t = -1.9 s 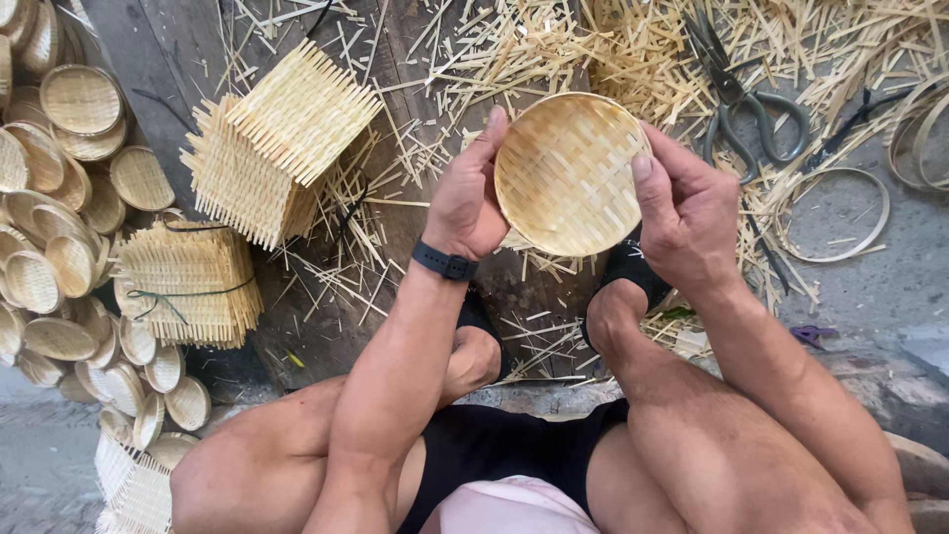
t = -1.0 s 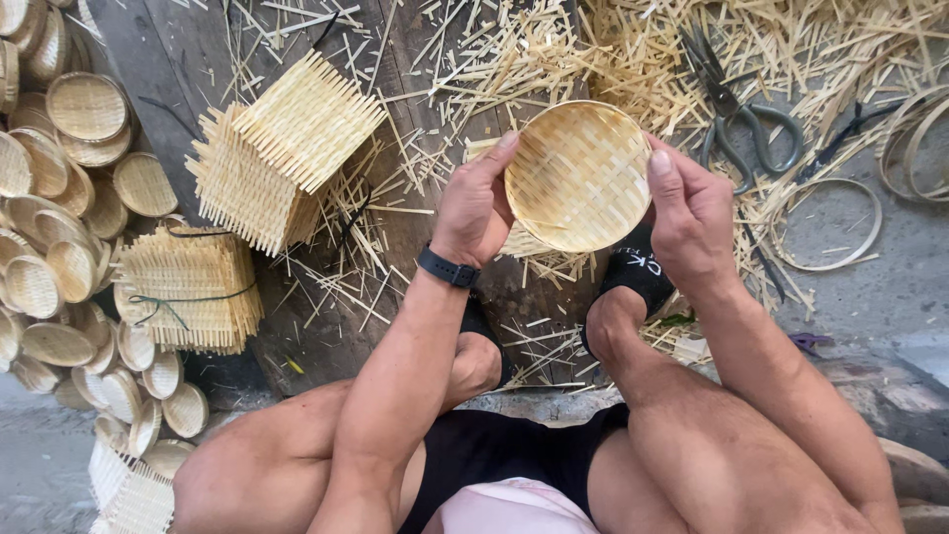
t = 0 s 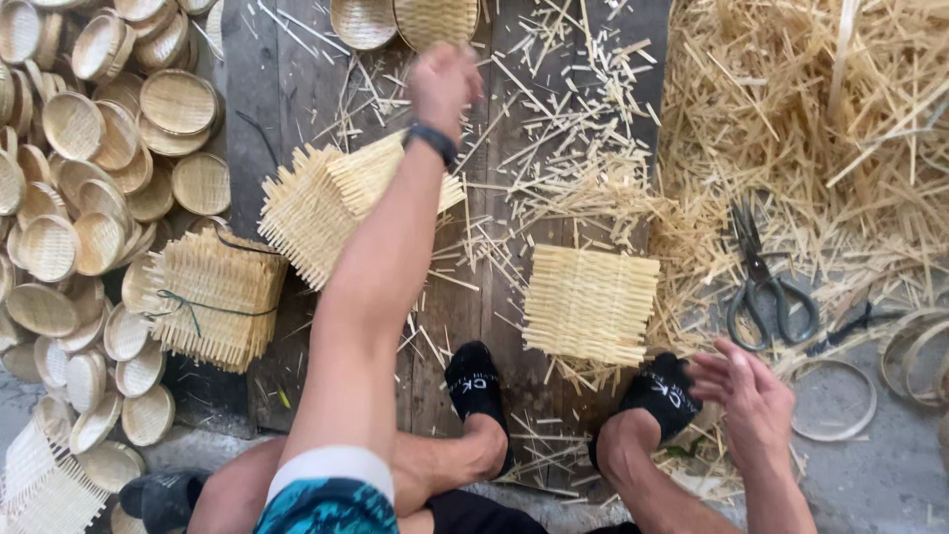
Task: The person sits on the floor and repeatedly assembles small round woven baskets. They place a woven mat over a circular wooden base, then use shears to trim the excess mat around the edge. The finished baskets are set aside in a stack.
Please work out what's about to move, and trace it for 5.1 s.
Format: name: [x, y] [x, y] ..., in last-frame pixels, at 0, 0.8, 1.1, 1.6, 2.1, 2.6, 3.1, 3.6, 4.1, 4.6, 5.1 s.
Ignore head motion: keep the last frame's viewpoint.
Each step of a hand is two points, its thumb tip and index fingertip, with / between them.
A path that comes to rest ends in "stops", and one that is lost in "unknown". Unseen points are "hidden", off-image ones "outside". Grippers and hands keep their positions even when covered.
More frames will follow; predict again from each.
small round woven basket: [436, 15] hidden hidden hidden [415, 10] [415, 10] [415, 10] [415, 10] [415, 10] [415, 10] hidden
woven bamboo mat: [590, 304] [610, 259] [578, 301] [543, 302] [544, 288] stops
thin bamboo ring: [830, 399] [830, 399] [830, 399] [830, 399] [830, 428] [901, 531] outside outside [480, 445] [497, 336] [539, 286]
left hand: [467, 37]/[462, 44] [539, 245]/[530, 229] [537, 294]/[534, 277] [486, 295]/[482, 282] [471, 262]/[435, 229] [692, 316]/[706, 278] [453, 284]/[512, 339] [447, 210]/[481, 297] [462, 196]/[476, 229] [486, 198]/[484, 227] [513, 259]/[509, 250]
right hand: [735, 354]/[715, 339] [670, 261]/[687, 256] [615, 296]/[626, 290] [572, 297]/[585, 298] [738, 400]/[751, 398] [736, 325]/[738, 314] [486, 373]/[506, 350] [508, 296]/[517, 296] [641, 240]/[597, 264] [597, 254]/[594, 242] [598, 263]/[600, 256]

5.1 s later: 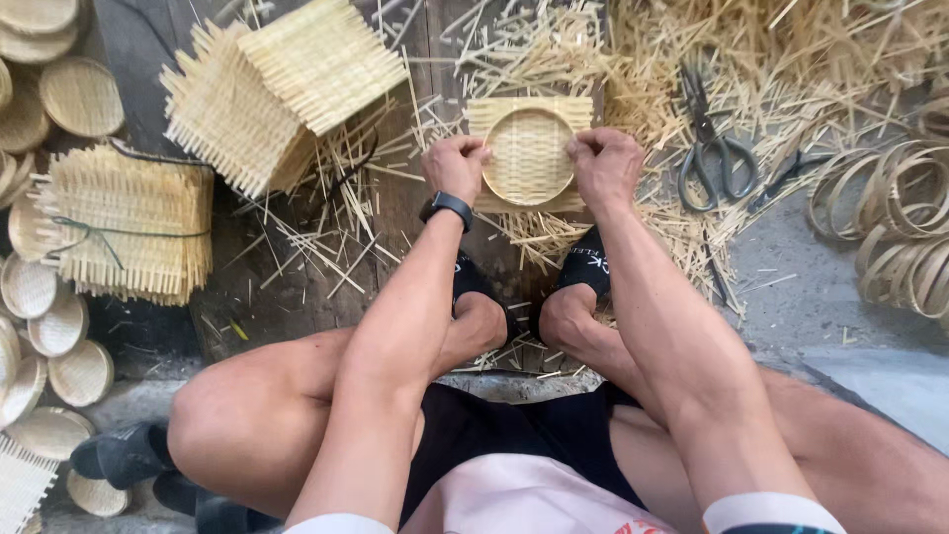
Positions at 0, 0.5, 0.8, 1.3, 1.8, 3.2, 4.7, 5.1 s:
woven bamboo mat: [529, 153] [529, 153] [529, 153] [529, 153] [544, 167] [523, 177] [581, 150] [576, 146]
thin bamboo ring: [528, 156] [530, 161] [531, 166] [532, 170] [546, 172] [528, 167] [591, 151] [588, 145]
large metal shears: [704, 131] [704, 131] [704, 131] [704, 131] [704, 131] [704, 131] [663, 191] [629, 174]
left hand: [487, 151]/[481, 140] [485, 153]/[478, 148] [486, 161]/[478, 154] [486, 169]/[478, 159] [534, 120]/[532, 123] [481, 141]/[477, 145] [561, 204]/[583, 164] [571, 186]/[563, 153]
right hand: [576, 143]/[578, 135] [573, 139]/[579, 130] [573, 148]/[577, 138] [568, 154]/[575, 144] [529, 203]/[518, 228] [492, 119]/[511, 130] [653, 216]/[678, 204] [656, 183]/[670, 193]

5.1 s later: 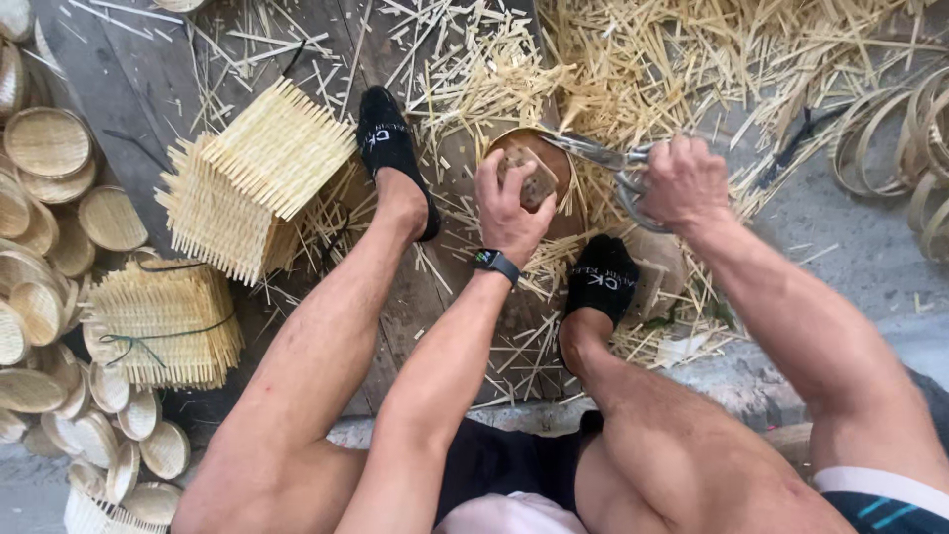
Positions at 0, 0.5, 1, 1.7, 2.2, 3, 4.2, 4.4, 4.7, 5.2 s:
woven bamboo mat: [523, 166] [521, 166] [524, 172] [517, 170] [523, 171] [522, 178] [529, 183] [557, 187] [555, 195] [546, 176]
thin bamboo ring: [525, 169] [520, 168] [524, 173] [517, 171] [522, 172] [521, 179] [529, 183] [557, 187] [554, 195] [543, 176]
large metal shears: [617, 162] [631, 149] [623, 154] [614, 150] [617, 143] [614, 152] [676, 121] [671, 103] stops
round wooden mold with block base: [526, 174] [522, 171] [526, 176] [517, 175] [518, 177] [523, 181] [528, 189] [554, 202] [556, 200] [546, 174]
left hand: [550, 194]/[530, 164] [546, 201]/[515, 155] [523, 205]/[526, 155] [523, 214]/[516, 158] [537, 211]/[531, 163] [516, 210]/[526, 157] [501, 142]/[490, 138] [541, 146]/[541, 138] [534, 143]/[531, 140] [520, 189]/[527, 190]
right hand: [653, 163]/[671, 170] [664, 150]/[692, 155] [634, 168]/[676, 153] [645, 149]/[673, 154] [639, 148]/[681, 152] [635, 170]/[678, 168] [675, 169]/[716, 111] [588, 179]/[588, 164] [585, 167]/[585, 166] [577, 179]/[576, 184]

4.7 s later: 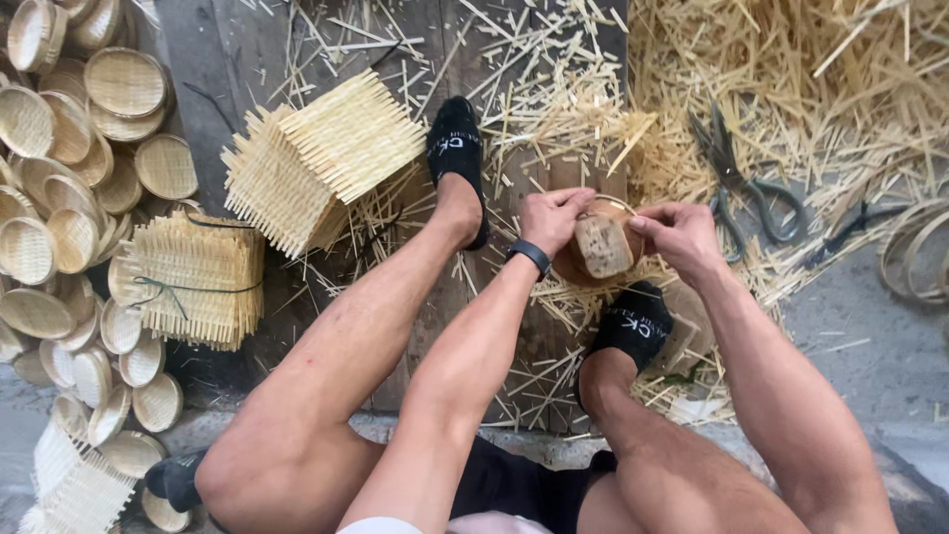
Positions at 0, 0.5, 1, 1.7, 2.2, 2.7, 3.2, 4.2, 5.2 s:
woven bamboo mat: [599, 240] [591, 219] [605, 205] [543, 169] hidden hidden hidden hidden hidden
thin bamboo ring: [599, 240] [591, 219] [605, 205] [543, 169] hidden hidden hidden hidden hidden
round wooden mold with block base: [601, 245] [594, 217] [619, 219] [632, 216] [594, 208] [570, 205] hidden hidden hidden
woven bamboo mat: [353, 135] [353, 135] [353, 135] [353, 135] [353, 135] [348, 127] [562, 178] [572, 229] [572, 229]
left hand: [592, 188]/[589, 184] [566, 227]/[571, 229] [598, 188]/[597, 172] [527, 100]/[525, 125] [575, 156]/[582, 187] [374, 126]/[368, 93] [538, 226]/[557, 199] [480, 231]/[450, 197] [503, 206]/[485, 174]
right hand: [635, 220]/[635, 219] [624, 230]/[621, 233] [595, 229]/[611, 218] [662, 231]/[639, 204] [638, 221]/[602, 203] [600, 218]/[600, 204] [647, 195]/[625, 198] [905, 253]/outside [942, 324]/[921, 319]

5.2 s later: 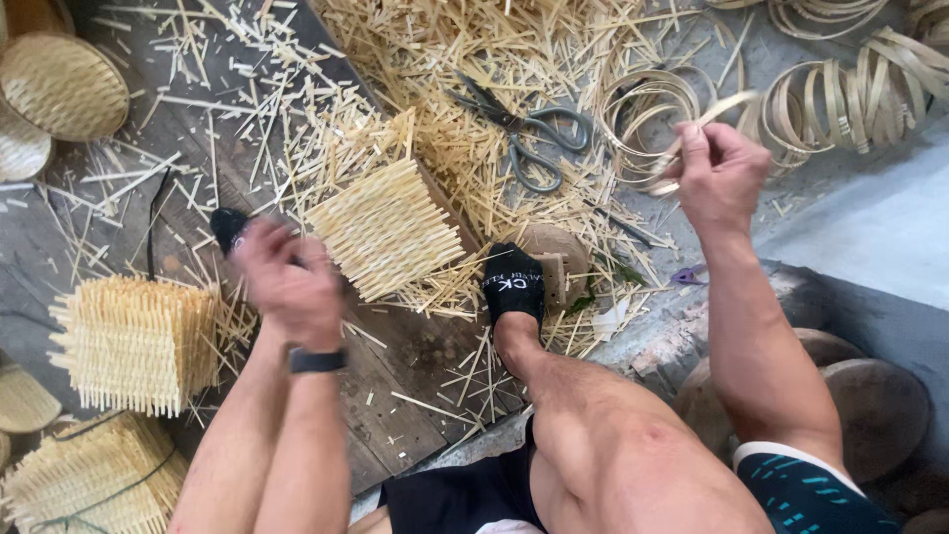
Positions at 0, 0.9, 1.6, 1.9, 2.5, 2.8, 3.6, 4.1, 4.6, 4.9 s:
thin bamboo ring: [706, 136] [448, 265] [402, 230] [382, 233] [395, 209] [396, 207] [397, 206] [399, 211] stops
left hand: [309, 235]/[269, 217] [353, 159]/[394, 224] [327, 187]/[347, 204] [304, 176]/[305, 201] [353, 223]/[347, 220] [356, 222]/[349, 224] [357, 219]/[348, 218] [364, 228]/[354, 225] [379, 172]/[384, 167] [375, 164]/[379, 163]
right hand: [686, 126]/[675, 131] [425, 207]/[405, 205] [420, 144]/[426, 179] [377, 146]/[405, 189] [427, 175]/[425, 171] [431, 176]/[429, 169] [424, 178]/[422, 167] [419, 175]/[421, 170] [413, 246]/[416, 249] [416, 246]/[416, 261]

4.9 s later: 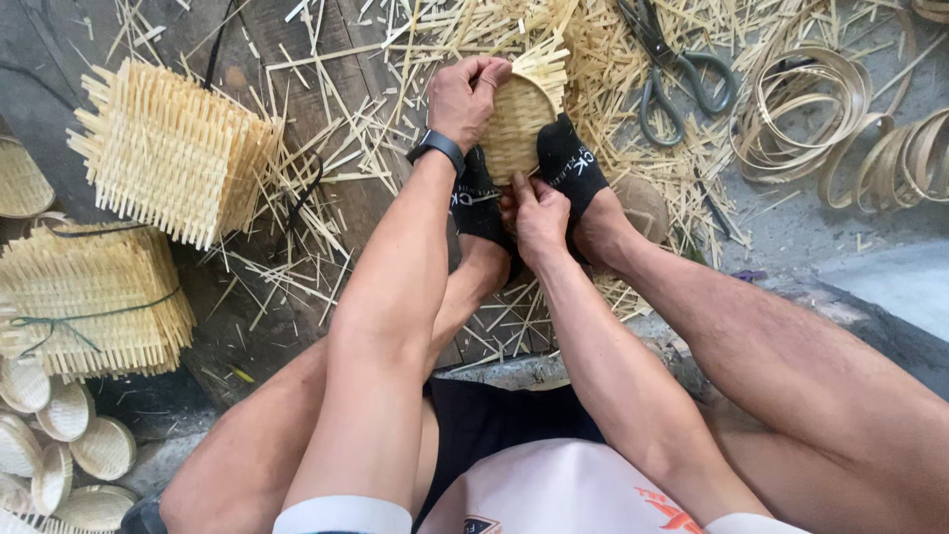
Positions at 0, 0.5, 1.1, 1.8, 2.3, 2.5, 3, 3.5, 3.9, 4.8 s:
large metal shears: [663, 55] [663, 55] [663, 55] [656, 61] [624, 113] [602, 109] [608, 103] [609, 104] [611, 101] [602, 97]
round wooden mold with block base: hidden hidden hidden [494, 114] [526, 123] [525, 128] [525, 125] [518, 127] [521, 127] [527, 128]
woven bamboo mat: [516, 119] [517, 119] [519, 134] [505, 96] [540, 106] stops
thin bamboo ring: [513, 126] [508, 128] [503, 130] [490, 110] [523, 120] stops
left hand: [506, 56]/[507, 57] [507, 53]/[500, 66] [516, 86]/[505, 56] [531, 128]/[478, 86] [554, 154]/[529, 97] [555, 149]/[509, 97] [532, 161]/[516, 91] [529, 150]/[494, 99] [513, 158]/[512, 101] [548, 146]/[508, 90]
right hand: [510, 164]/[502, 180] [542, 109]/[553, 110] [681, 7]/[698, 17] [646, 122]/[687, 70] [622, 146]/[657, 115] [616, 126]/[647, 112] [635, 103]/[656, 109] [636, 105]/[659, 114] [637, 103]/[661, 106] [637, 106]/[657, 100]

